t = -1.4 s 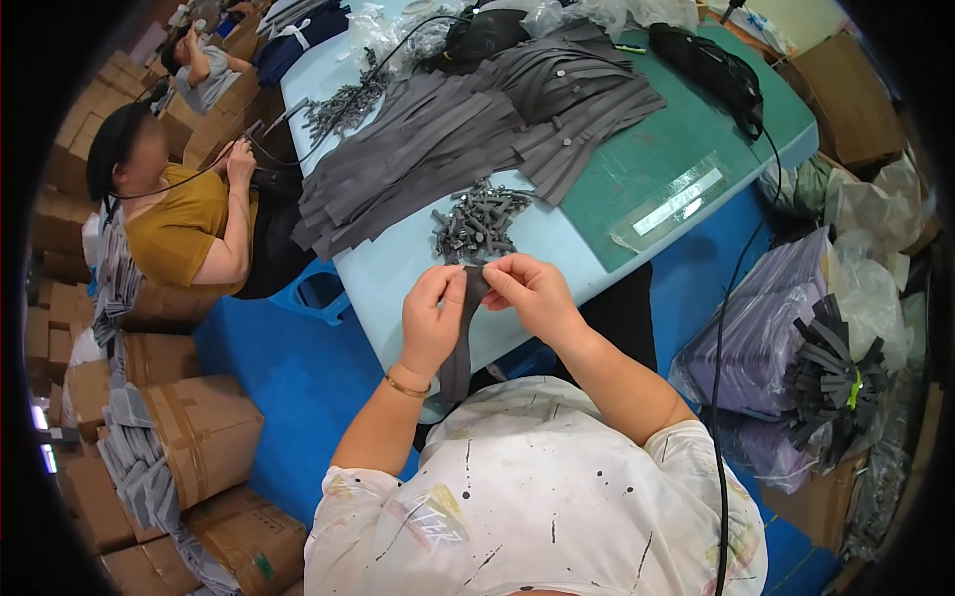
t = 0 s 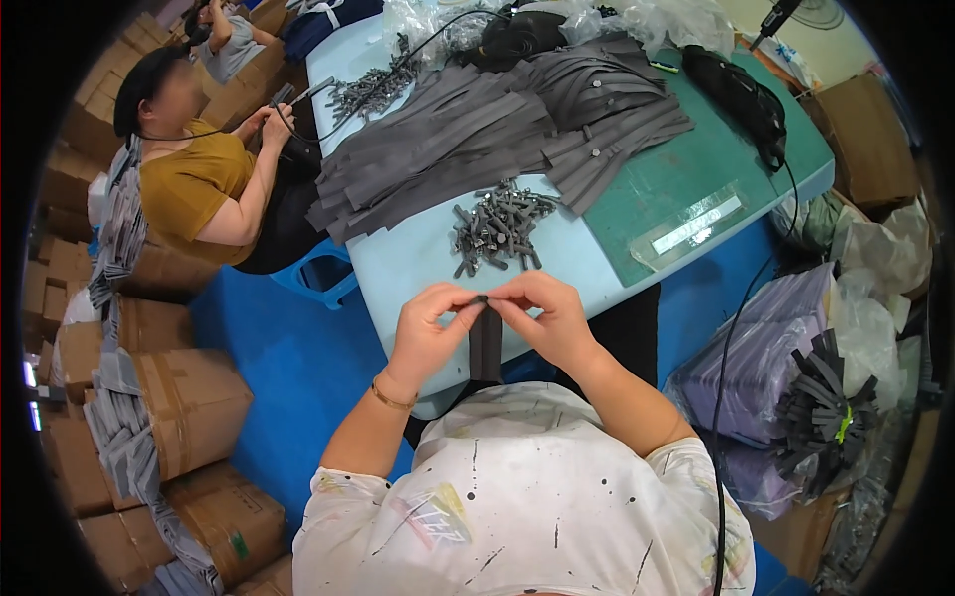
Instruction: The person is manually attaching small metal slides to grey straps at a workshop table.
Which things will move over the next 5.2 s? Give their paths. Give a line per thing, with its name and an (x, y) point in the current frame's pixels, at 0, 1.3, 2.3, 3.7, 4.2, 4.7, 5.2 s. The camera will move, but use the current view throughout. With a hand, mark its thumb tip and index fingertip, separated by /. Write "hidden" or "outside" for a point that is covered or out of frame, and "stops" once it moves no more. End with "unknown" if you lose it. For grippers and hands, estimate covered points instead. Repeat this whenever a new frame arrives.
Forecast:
grey zipper strap: (485, 343) (490, 316) (506, 300) (525, 302) stops
left hand: (473, 305)/(475, 296) (503, 226)/(507, 232) (525, 245)/(528, 235) (529, 260)/(538, 236) (522, 253)/(534, 242) (522, 252)/(535, 245) (524, 252)/(528, 240)
right hand: (499, 307)/(498, 295) (540, 253)/(546, 232) (533, 253)/(539, 229) (555, 241)/(544, 232) (553, 242)/(545, 235) (544, 248)/(534, 238) (546, 235)/(538, 230)

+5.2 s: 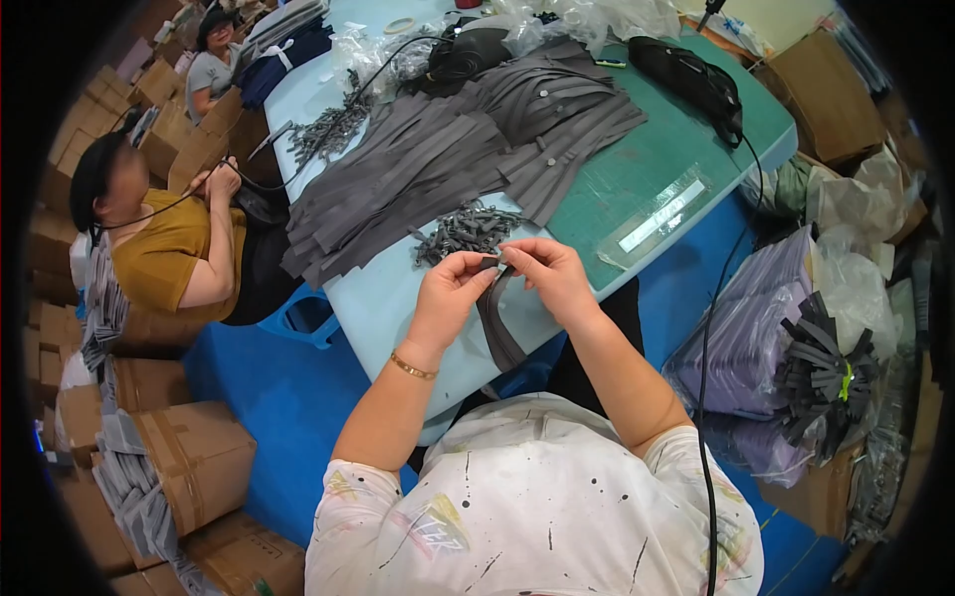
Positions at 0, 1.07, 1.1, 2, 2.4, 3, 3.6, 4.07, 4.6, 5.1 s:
small metal slider with grey pull: (500, 264) (497, 264) (497, 264) (487, 251) (487, 246) (476, 250) (479, 248) (485, 254) stops
left hand: (492, 272)/(494, 260) (487, 271)/(495, 268) (487, 271)/(495, 268) (483, 260)/(481, 243) (443, 241)/(445, 227) (460, 254)/(467, 240) (465, 257)/(467, 245) (476, 264)/(478, 258) (482, 263)/(488, 257) (487, 266)/(499, 267)
right hand: (511, 252)/(503, 248) (506, 260)/(504, 254) (506, 260)/(504, 254) (488, 266)/(503, 232) (502, 243)/(504, 233) (478, 257)/(482, 259) (488, 254)/(491, 250) (491, 264)/(483, 248) stops

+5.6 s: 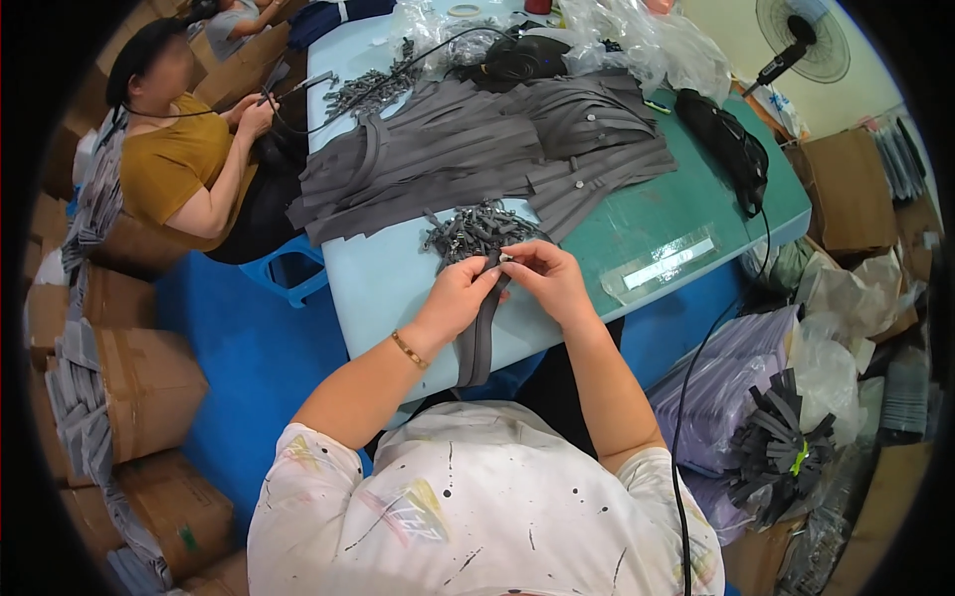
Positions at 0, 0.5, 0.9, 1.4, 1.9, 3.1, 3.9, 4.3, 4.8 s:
right hand: (507, 266)/(505, 252) (512, 261)/(509, 254) (510, 268)/(508, 260) (516, 271)/(513, 265) (514, 274)/(511, 264) (507, 277)/(512, 275) stops

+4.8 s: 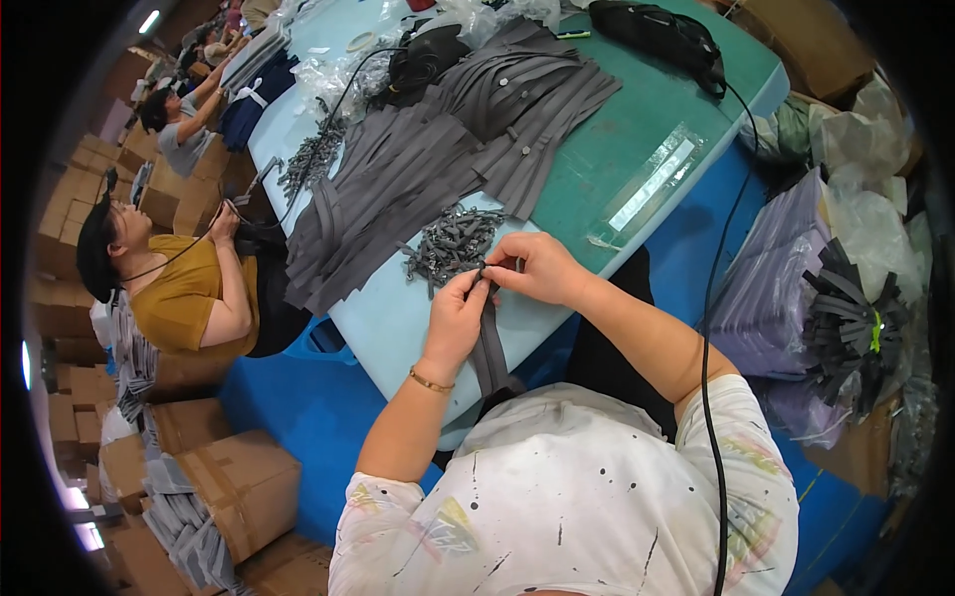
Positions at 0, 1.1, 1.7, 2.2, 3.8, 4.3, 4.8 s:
grey zipper strap: (488, 340) (491, 339) (491, 341) (488, 336) (500, 305) (515, 185) (502, 158)
small metal slider with grey pull: (482, 268) (488, 265) (482, 271) (492, 269) hidden (525, 149) hidden
left hand: (487, 281)/(497, 284) (488, 277)/(500, 277) (490, 282)/(499, 286) (491, 280)/(490, 267) (505, 288)/(509, 284) (520, 181)/(507, 176) (328, 211)/(313, 211)
right hand: (489, 275)/(494, 267) (492, 274)/(488, 259) (491, 273)/(494, 264) (497, 253)/(486, 227) (500, 257)/(502, 255) (537, 104)/(539, 102) (500, 152)/(496, 133)

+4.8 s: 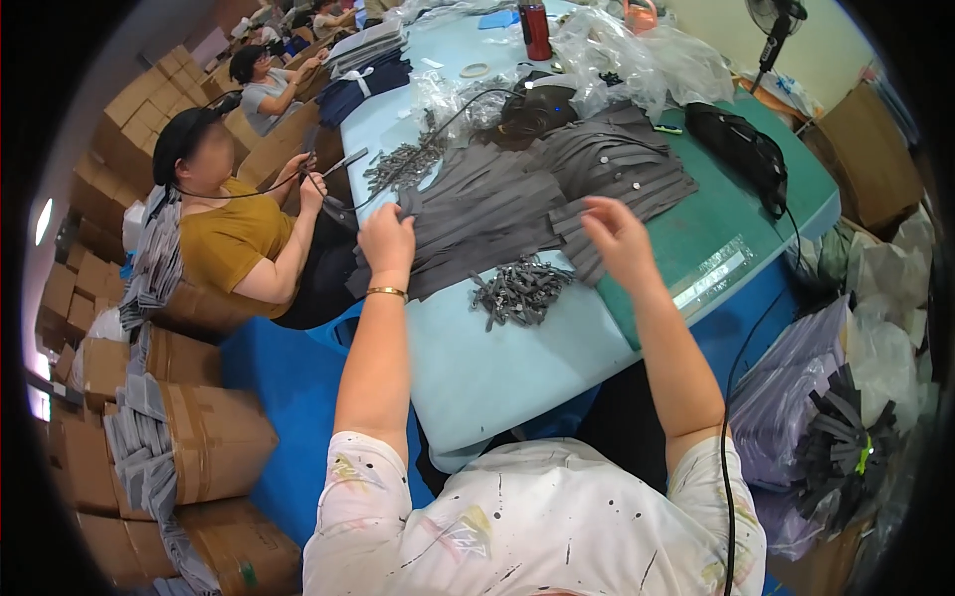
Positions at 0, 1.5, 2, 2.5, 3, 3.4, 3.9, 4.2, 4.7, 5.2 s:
grey zipper strap: (407, 206) (511, 427) (469, 408) (470, 396) (467, 403) (473, 394) stops
left hand: (412, 219)/(398, 213) (510, 392)/(515, 383) (489, 272)/(495, 273) (514, 302)/(521, 295) (517, 303)/(523, 296) (518, 304)/(521, 298) (523, 312)/(526, 304) (521, 307)/(528, 299) stops
right hand: (585, 220)/(586, 203) (535, 372)/(536, 354) (538, 299)/(537, 287) (555, 277)/(546, 279) (543, 290)/(542, 292) (540, 296)/(531, 288) (543, 296)/(534, 290) (539, 297)/(531, 291) stops

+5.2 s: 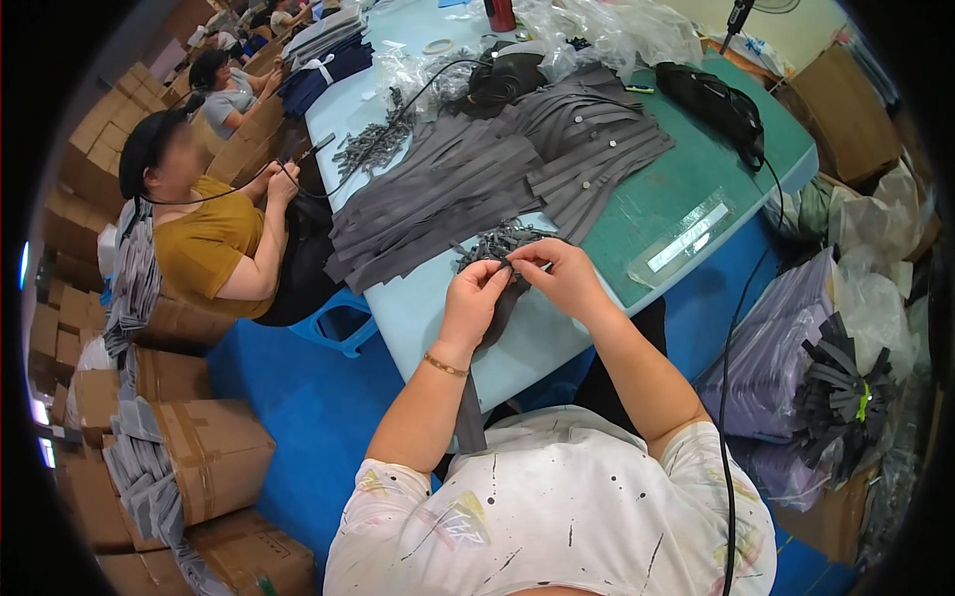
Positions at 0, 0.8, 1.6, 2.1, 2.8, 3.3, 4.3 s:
grey zipper strap: (475, 365) (476, 371) (479, 359) (481, 346) (516, 342) (518, 342) (525, 340)
left hand: (506, 269)/(512, 267) (507, 270)/(503, 268) (493, 262)/(488, 257) (484, 263)/(486, 245) (495, 271)/(501, 254) (497, 276)/(504, 260) (510, 278)/(509, 273)
right hand: (520, 262)/(517, 256) (522, 261)/(518, 257) (515, 259)/(519, 249) (507, 261)/(507, 258) (516, 268)/(518, 270) (517, 275)/(520, 277) (528, 277)/(524, 261)

